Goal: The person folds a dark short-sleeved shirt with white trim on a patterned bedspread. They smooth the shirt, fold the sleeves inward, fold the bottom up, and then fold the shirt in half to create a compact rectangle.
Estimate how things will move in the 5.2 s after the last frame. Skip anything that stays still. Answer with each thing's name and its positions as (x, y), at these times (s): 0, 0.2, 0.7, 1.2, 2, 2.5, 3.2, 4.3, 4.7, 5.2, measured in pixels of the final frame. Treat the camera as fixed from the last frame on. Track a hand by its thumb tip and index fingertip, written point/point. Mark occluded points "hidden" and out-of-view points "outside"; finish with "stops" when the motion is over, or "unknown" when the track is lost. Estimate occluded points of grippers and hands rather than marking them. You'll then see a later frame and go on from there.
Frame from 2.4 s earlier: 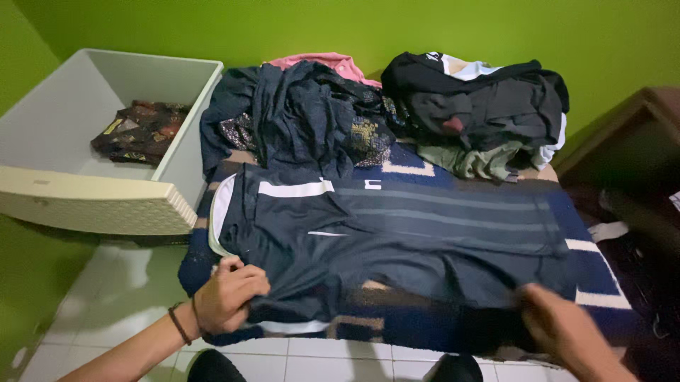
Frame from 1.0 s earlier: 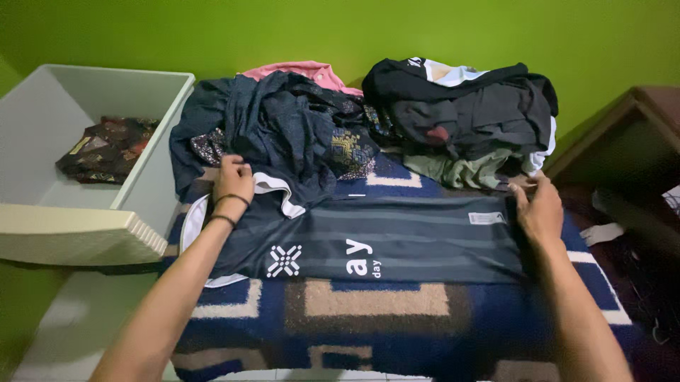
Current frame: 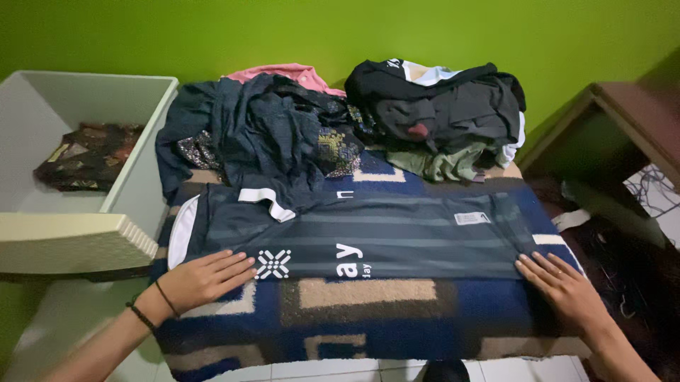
left hand: (227, 284)/(253, 268) (228, 286)/(254, 270) (360, 232)/(364, 216) (360, 232)/(359, 203) (267, 206)/(272, 187) (209, 244)/(182, 242) (182, 275)/(180, 277) (257, 189)/(241, 193) (241, 182)/(228, 185) (351, 198)/(349, 195)
right hand: (546, 288)/(516, 257) (542, 286)/(517, 259) (374, 242)/(371, 213) (462, 220)/(484, 196) (466, 217)/(500, 198) (468, 214)/(500, 195) (470, 223)/(498, 198) (447, 229)/(465, 204) (447, 230)/(466, 205) (445, 229)/(472, 202)

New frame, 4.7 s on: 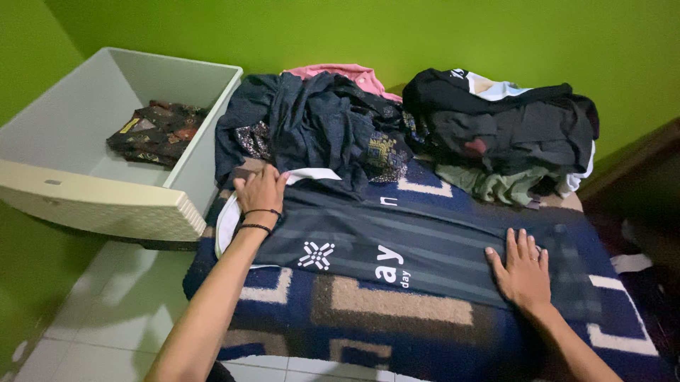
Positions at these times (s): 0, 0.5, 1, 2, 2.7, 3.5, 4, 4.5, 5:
left hand: (287, 174)/(275, 176) (392, 205)/(390, 202) (388, 200)/(385, 200) (447, 298)/(460, 265) (310, 244)/(305, 210) (301, 181)/(294, 171) (308, 149)/(303, 142) (301, 169)/(297, 159) (278, 275)/(280, 260)
right hand: (489, 255)/(513, 231) (487, 252)/(521, 229) (495, 245)/(527, 223) (502, 277)/(524, 240) (520, 285)/(542, 250) (405, 218)/(414, 198) (327, 180)/(332, 167) (348, 177)/(358, 168) (351, 250)/(345, 240)

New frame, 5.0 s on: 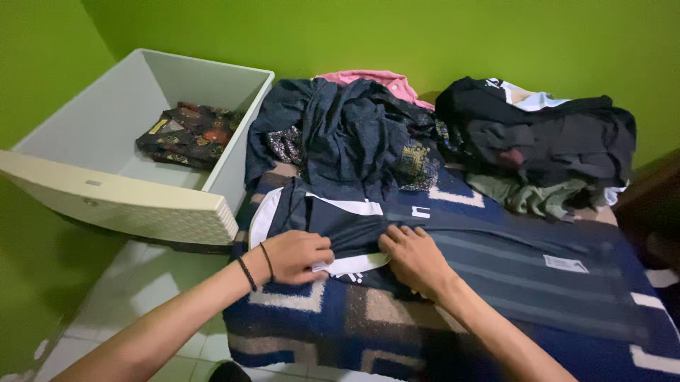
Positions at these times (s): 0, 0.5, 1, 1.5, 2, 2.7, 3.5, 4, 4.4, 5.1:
dark striped shirt with white trim: (441, 261) (446, 259) (440, 259) (435, 259) (435, 258) (432, 256) (432, 258) (441, 256) (441, 255) (421, 251)
left hand: (321, 280)/(323, 265) (328, 190)/(321, 186) (309, 182)/(308, 177) (308, 211)/(287, 205) (297, 202)/(283, 200) (337, 219)/(331, 194) (334, 220)/(310, 191) (446, 242)/(440, 217) (444, 248)/(437, 217) (582, 302)/(589, 285)
right hand: (394, 257)/(388, 247) (391, 218)/(400, 216) (382, 214)/(391, 199) (332, 254)/(341, 222) (331, 256)/(339, 222) (332, 254)/(351, 217) (353, 244)/(386, 212) (450, 266)/(459, 235) (560, 268)/(587, 245) (589, 266)/(612, 269)

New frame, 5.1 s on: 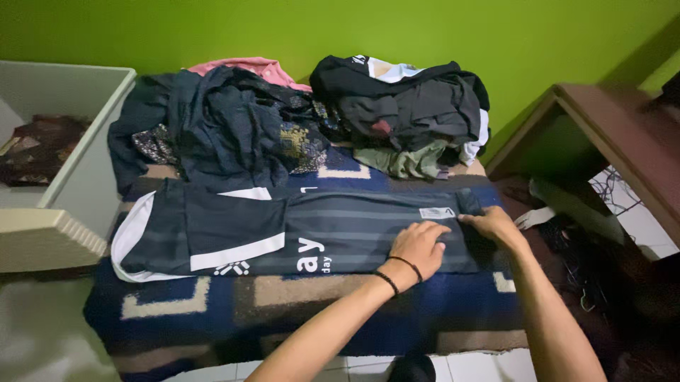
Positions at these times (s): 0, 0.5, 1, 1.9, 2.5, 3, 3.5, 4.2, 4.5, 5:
dark striped shirt with white trim: (317, 233) (308, 229) (295, 230) (294, 231) (275, 230) (241, 224) (222, 227) (227, 235) (228, 235) (231, 230)
left hand: (441, 248)/(446, 232) (430, 201)/(431, 207) (403, 223)/(385, 203) (409, 233)/(394, 202) (389, 180)/(386, 196) (233, 202)/(238, 194) (169, 209)/(165, 210) (168, 201)/(154, 198) (172, 200)/(166, 184) (178, 189)/(172, 188)
right hand: (461, 216)/(481, 215) (432, 226)/(432, 214) (421, 214)/(427, 195) (420, 217)/(438, 217) (387, 191)/(386, 194) (278, 201)/(282, 182) (258, 218)/(280, 192) (281, 210)/(295, 212) (285, 207)/(297, 211) (288, 205)/(301, 213)

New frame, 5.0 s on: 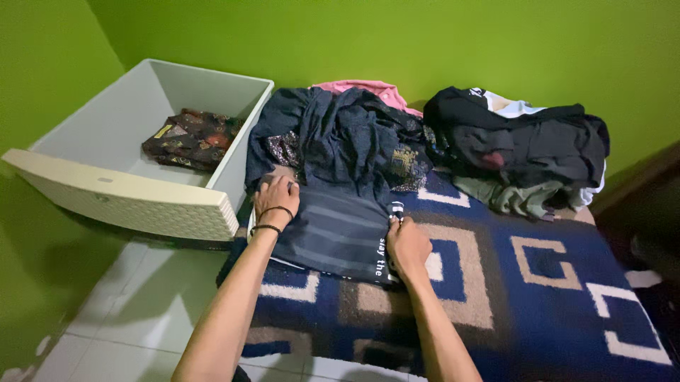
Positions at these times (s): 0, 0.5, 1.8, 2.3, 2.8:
dark striped shirt with white trim: (336, 231) (375, 247) (383, 254) (381, 254) (400, 285)
left hand: (296, 186)/(289, 184) (329, 207)/(318, 205) (312, 302)/(327, 278) (311, 280)/(324, 274) (317, 233)/(325, 225)
right hand: (396, 219)/(403, 228) (434, 223)/(443, 226) (460, 311)/(445, 274) (458, 298)/(448, 278) (509, 264)/(501, 258)

